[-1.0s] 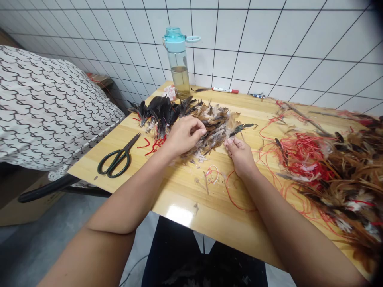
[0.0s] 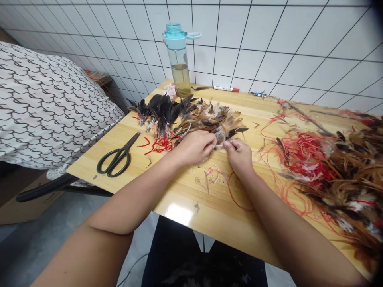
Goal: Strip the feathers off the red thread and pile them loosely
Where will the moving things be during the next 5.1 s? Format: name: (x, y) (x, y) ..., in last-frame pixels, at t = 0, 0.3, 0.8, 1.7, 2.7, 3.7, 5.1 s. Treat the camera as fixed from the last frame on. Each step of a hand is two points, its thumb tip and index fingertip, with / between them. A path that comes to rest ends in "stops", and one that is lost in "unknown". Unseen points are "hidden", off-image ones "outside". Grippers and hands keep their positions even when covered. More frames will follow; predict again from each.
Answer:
bunch of brown and black feathers: (229, 132) (225, 134) (224, 136) (230, 132) (226, 134) (229, 130) (223, 138)
left hand: (212, 145)/(214, 147) (212, 144)/(212, 146) (215, 145)/(213, 146) (183, 139)/(187, 140) (218, 143)/(214, 144) (189, 141)/(190, 142) (213, 145)/(212, 148)
right hand: (225, 142)/(221, 147) (220, 145)/(218, 151) (217, 149)/(214, 154) (223, 143)/(221, 147) (218, 145)/(218, 150) (222, 142)/(222, 147) (214, 149)/(215, 153)

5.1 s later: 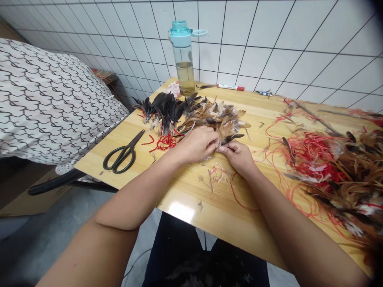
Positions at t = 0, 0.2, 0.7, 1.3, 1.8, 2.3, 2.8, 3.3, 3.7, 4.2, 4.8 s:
bunch of brown and black feathers: (227, 136) (229, 132) (233, 130) (233, 130) (229, 132) (227, 136) (231, 129) (230, 131) (230, 133) (226, 126) (227, 126)
left hand: (217, 144)/(217, 147) (215, 136)/(217, 136) (197, 144)/(198, 143) (205, 139)/(208, 140) (212, 144)/(214, 148) (216, 144)/(216, 146) (211, 128)/(215, 122) (226, 144)/(223, 148) (230, 145)/(222, 146) (226, 135)/(217, 140) (230, 138)/(221, 141)
right hand: (218, 148)/(219, 151) (221, 146)/(220, 151) (226, 141)/(224, 147) (226, 142)/(224, 148) (224, 143)/(221, 148) (218, 147)/(217, 152) (224, 142)/(223, 149) (220, 144)/(220, 150) stops

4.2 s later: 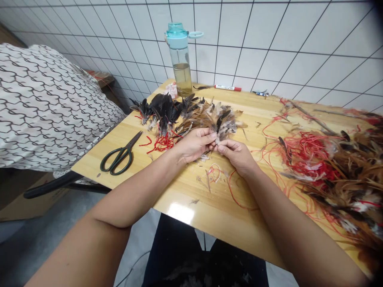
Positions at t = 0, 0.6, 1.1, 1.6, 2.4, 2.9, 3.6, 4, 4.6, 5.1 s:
left hand: (222, 135)/(214, 141) (226, 139)/(217, 141) (224, 139)/(215, 141) (224, 142)/(219, 140) (196, 144)/(198, 146) (205, 139)/(209, 140) (212, 139)/(211, 141) (211, 138)/(214, 138) (212, 140)/(215, 143) (214, 139)/(214, 142)
right hand: (216, 146)/(214, 149) (216, 144)/(215, 150) (217, 144)/(216, 145) (219, 144)/(220, 151) (222, 140)/(221, 148) (224, 140)/(223, 147) (218, 145)/(215, 150) (218, 145)/(220, 150) stops

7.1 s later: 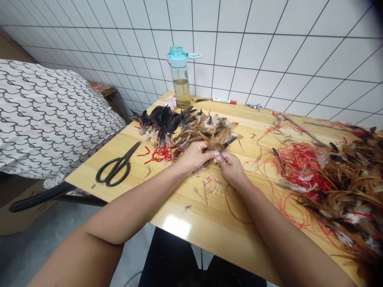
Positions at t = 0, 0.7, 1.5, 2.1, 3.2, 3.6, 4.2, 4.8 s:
left hand: (222, 155)/(220, 153) (222, 156)/(220, 154) (187, 162)/(189, 161) (196, 151)/(201, 152) (210, 153)/(209, 153) (196, 150)/(199, 153) (204, 150)/(205, 153) (211, 155)/(210, 157)
right hand: (214, 156)/(215, 163) (213, 157)/(214, 161) (219, 150)/(220, 158) (219, 152)/(219, 159) (215, 156)/(215, 162) unknown

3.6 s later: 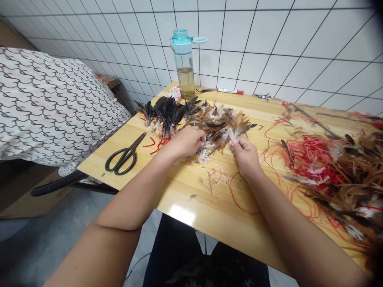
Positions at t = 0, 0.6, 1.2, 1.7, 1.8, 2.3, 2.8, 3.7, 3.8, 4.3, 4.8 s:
left hand: (202, 142)/(204, 144) (210, 141)/(211, 144) (216, 146)/(216, 149) (218, 146)/(217, 147) (215, 144)/(217, 144) (211, 139)/(215, 139) (215, 154)/(220, 152) (216, 144)/(216, 146) (216, 143)/(216, 145) (220, 145)/(221, 144) (202, 140)/(203, 142)

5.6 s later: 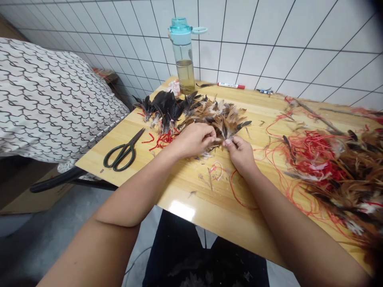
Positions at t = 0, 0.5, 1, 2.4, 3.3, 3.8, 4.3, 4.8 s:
left hand: (212, 138)/(214, 142) (214, 139)/(214, 142) (215, 140)/(213, 143) (212, 139)/(212, 142) (215, 140)/(215, 143) (221, 142)/(217, 144) (202, 140)/(205, 143) (205, 142)/(206, 146)
right hand: (226, 140)/(223, 147) (222, 143)/(223, 150) (221, 145)/(224, 151) (227, 140)/(224, 146) (221, 143)/(223, 151) (220, 146)/(221, 151) (226, 138)/(224, 144) (225, 141)/(222, 146)

